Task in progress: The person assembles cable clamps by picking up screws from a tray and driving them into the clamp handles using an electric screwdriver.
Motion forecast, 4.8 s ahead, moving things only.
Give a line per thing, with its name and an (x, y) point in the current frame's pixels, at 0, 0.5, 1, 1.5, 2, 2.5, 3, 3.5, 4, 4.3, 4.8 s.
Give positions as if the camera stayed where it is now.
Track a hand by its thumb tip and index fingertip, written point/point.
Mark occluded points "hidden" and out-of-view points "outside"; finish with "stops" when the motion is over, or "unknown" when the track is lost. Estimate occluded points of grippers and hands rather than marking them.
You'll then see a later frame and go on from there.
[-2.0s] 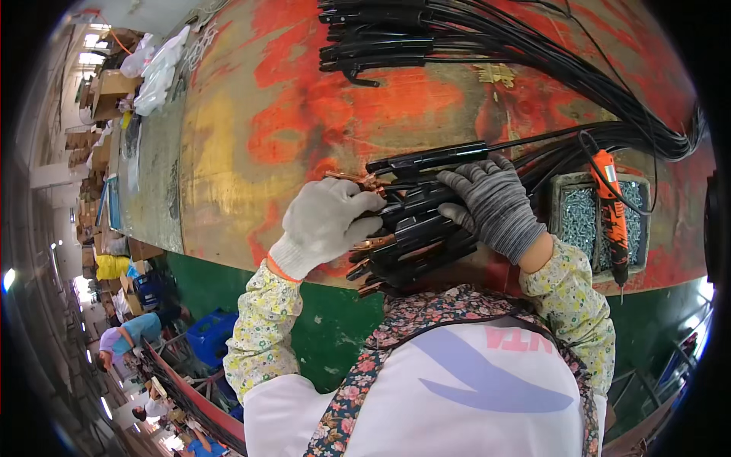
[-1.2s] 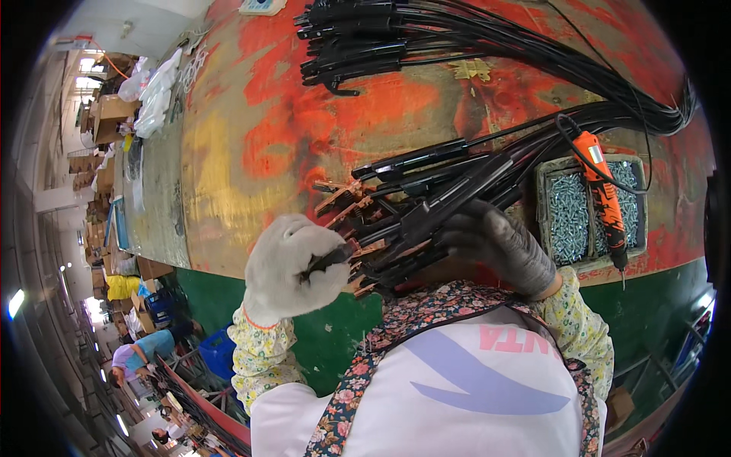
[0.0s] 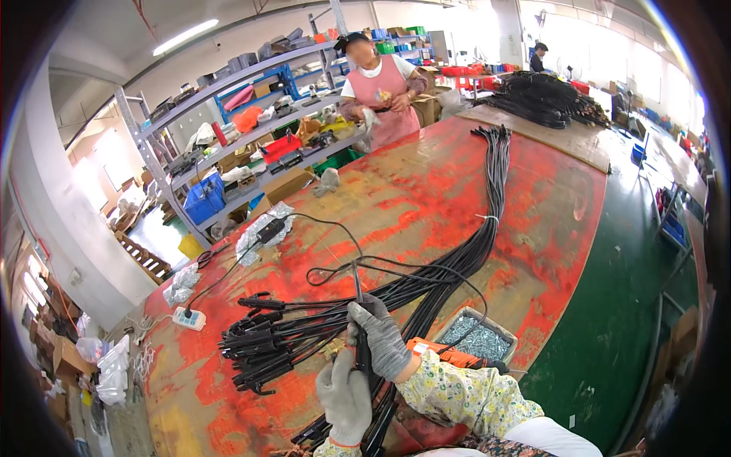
orange electric screwdriver: (455, 356) (455, 356) (446, 357) (525, 290) (530, 330) (514, 349) (529, 340) (529, 336) (521, 328) (505, 338) (490, 349)
black cable clamp: (362, 348) (344, 379) (381, 377) (376, 368) (393, 366) stops
left hand: (356, 375)/(343, 352) (380, 393)/(365, 385) (409, 394)/(405, 398) (399, 381)/(399, 380) (425, 383)/(412, 380) (426, 382)/(411, 379) (424, 377)/(413, 376) (391, 379)/(425, 392) stops
right hand: (353, 306)/(354, 301) (433, 376)/(431, 362) (460, 373)/(459, 351) (507, 314)/(509, 285) (520, 334)/(521, 299) (498, 356)/(505, 317) (527, 334)/(526, 300) (538, 321)/(530, 288) (520, 318)/(519, 286) (513, 328)/(503, 295) (484, 349)/(487, 306)

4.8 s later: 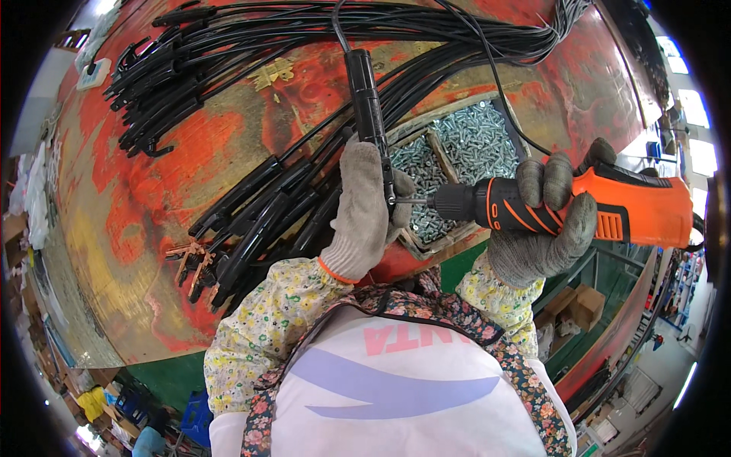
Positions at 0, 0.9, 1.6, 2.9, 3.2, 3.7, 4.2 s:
orange electric screwdriver: (577, 206) (598, 206) (621, 214) (603, 188) (577, 168) (574, 186) (573, 183)
left hand: (352, 146)/(400, 180) (343, 140)/(397, 181) (398, 171)/(368, 140) (419, 172)/(366, 142) (421, 173)/(363, 140) (422, 174)/(364, 140) (421, 180)/(366, 142)
right hand: (588, 207)/(600, 134) (545, 183)/(581, 102) (624, 196)/(638, 178) (639, 186)/(638, 156) (611, 155)/(612, 117) (602, 178)/(616, 117) (596, 181)/(616, 121)

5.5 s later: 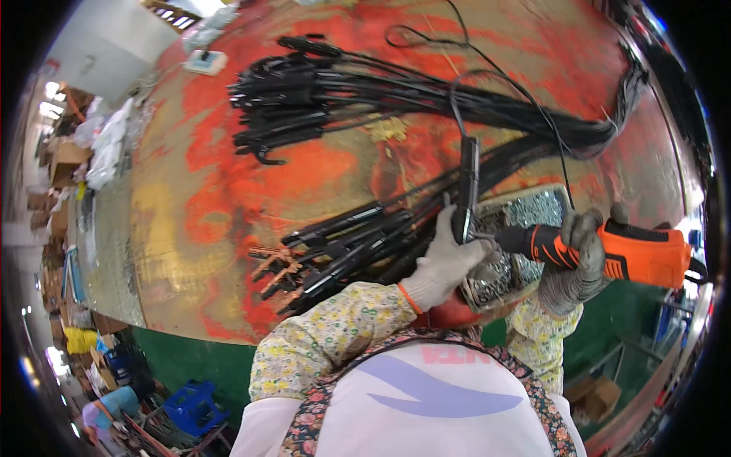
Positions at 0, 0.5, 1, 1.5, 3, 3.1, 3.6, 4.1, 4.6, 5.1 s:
orange electric screwdriver: (600, 250) (680, 275) (516, 190) (514, 202) (515, 220) stops
black cable clamp: (467, 192) (274, 117) (274, 104) hidden hidden hidden hidden hidden hidden hidden
black cable clamp: hidden hidden hidden hidden (354, 247) (387, 233) (430, 223) (461, 194) (445, 156) (395, 161)
left hand: (491, 245)/(457, 209) (257, 147)/(250, 115) (254, 130)/(254, 110) (270, 271)/(288, 263) (326, 269)/(318, 235) (357, 253)/(354, 209) (398, 203)/(388, 154) (428, 202)/(437, 178) (439, 210)/(419, 153) (417, 209)/(417, 225)
right hand: (588, 236)/(617, 198) (675, 273)/(688, 260) (527, 217)/(524, 176) (507, 257)/(501, 225) (396, 143)/(372, 149) (424, 118)/(393, 126) (463, 106)/(448, 128) (480, 106)/(470, 119) (463, 138)/(482, 96) (522, 258)/(544, 244)

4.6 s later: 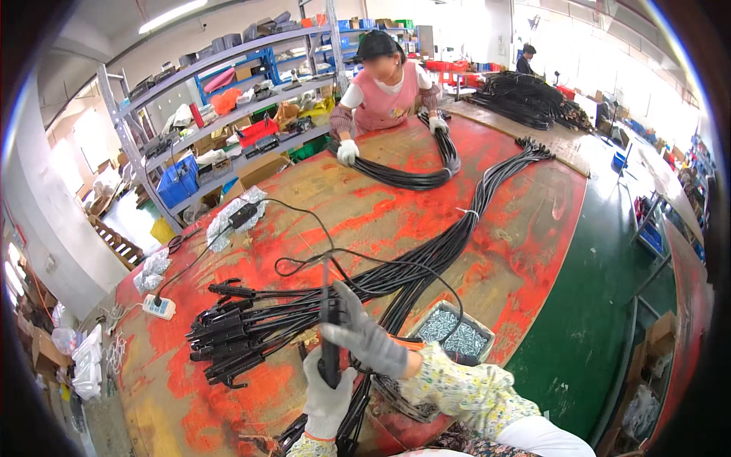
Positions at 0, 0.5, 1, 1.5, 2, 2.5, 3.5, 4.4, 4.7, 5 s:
orange electric screwdriver: (417, 346) (417, 346) (421, 323) (483, 298) (460, 311) (465, 312) (481, 322) (461, 331) (452, 336) (448, 338)
black cable clamp: (331, 340) (310, 357) (317, 372) (349, 359) (350, 361) (351, 360) (359, 356) stops
left hand: (353, 372)/(319, 346) (339, 379)/(345, 389) (344, 389)/(341, 380) (383, 373)/(380, 373) (388, 374)/(376, 371) (388, 372)/(380, 375) (366, 369)/(398, 380) (402, 369)/(383, 372) (364, 369)/(395, 379) (361, 370)/(397, 378)
right hand: (327, 328)/(333, 293) (447, 363)/(456, 342) (447, 347)/(449, 321) (516, 282)/(497, 250) (459, 306)/(465, 285) (461, 312)/(464, 279) (499, 302)/(491, 270) (483, 319)/(470, 286) (484, 315)/(473, 276) (465, 324)/(466, 280)

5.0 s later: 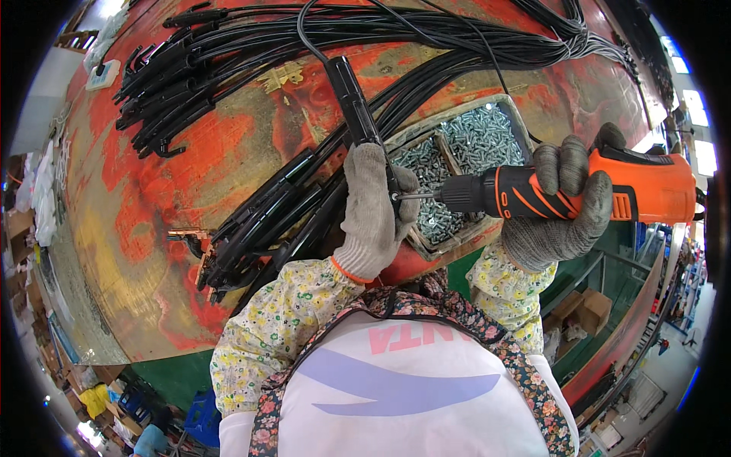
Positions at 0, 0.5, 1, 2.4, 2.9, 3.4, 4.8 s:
orange electric screwdriver: (577, 190) (575, 180) (592, 186) (609, 168) (618, 179) (562, 153) (556, 121)
black cable clamp: (361, 123) (363, 122) (358, 124) (349, 127) (354, 127) (365, 124) (379, 132)
left hand: (360, 146)/(406, 178) (368, 147)/(406, 174) (359, 143)/(398, 172) (411, 169)/(377, 148) (415, 172)/(381, 155) (420, 171)/(386, 151) (422, 173)/(382, 156)
right hand: (601, 184)/(612, 117) (574, 178)/(591, 88) (556, 174)/(580, 82) (606, 147)/(625, 131) (633, 168)/(640, 146) (608, 143)/(601, 104) (531, 98)/(554, 26)

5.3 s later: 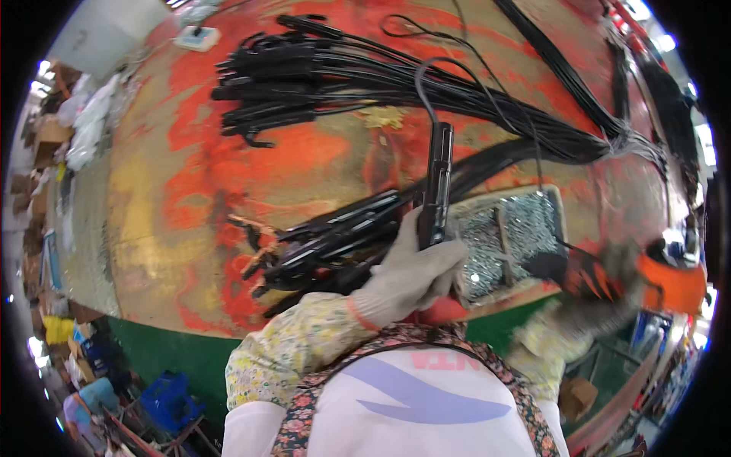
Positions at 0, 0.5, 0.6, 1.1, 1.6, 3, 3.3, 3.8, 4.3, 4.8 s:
orange electric screwdriver: (617, 278) (547, 205) (519, 193) (516, 211) (516, 211) (516, 211) (516, 211) (516, 211) (508, 202) (611, 225)
black cable clamp: (437, 187) (261, 151) (264, 158) (263, 166) stops
black cable clamp: hidden hidden hidden (323, 248) (323, 251) (417, 200) (434, 200) (443, 170) (366, 180) (389, 163)
left hand: (457, 245)/(432, 211) (234, 168)/(238, 140) (230, 159)/(235, 133) (281, 274)/(283, 258) (266, 264)/(277, 254) (367, 225)/(369, 183) (397, 192)/(390, 138) (449, 224)/(423, 146) (404, 231)/(380, 202) (420, 219)/(401, 198)
right hand: (639, 275)/(629, 247) (543, 227)/(564, 188) (523, 217)/(539, 177) (476, 261)/(480, 218) (400, 264)/(384, 233) (440, 127)/(418, 118) (459, 97)/(444, 118) (489, 82)/(463, 60) (509, 235)/(529, 209) (610, 224)/(600, 190)

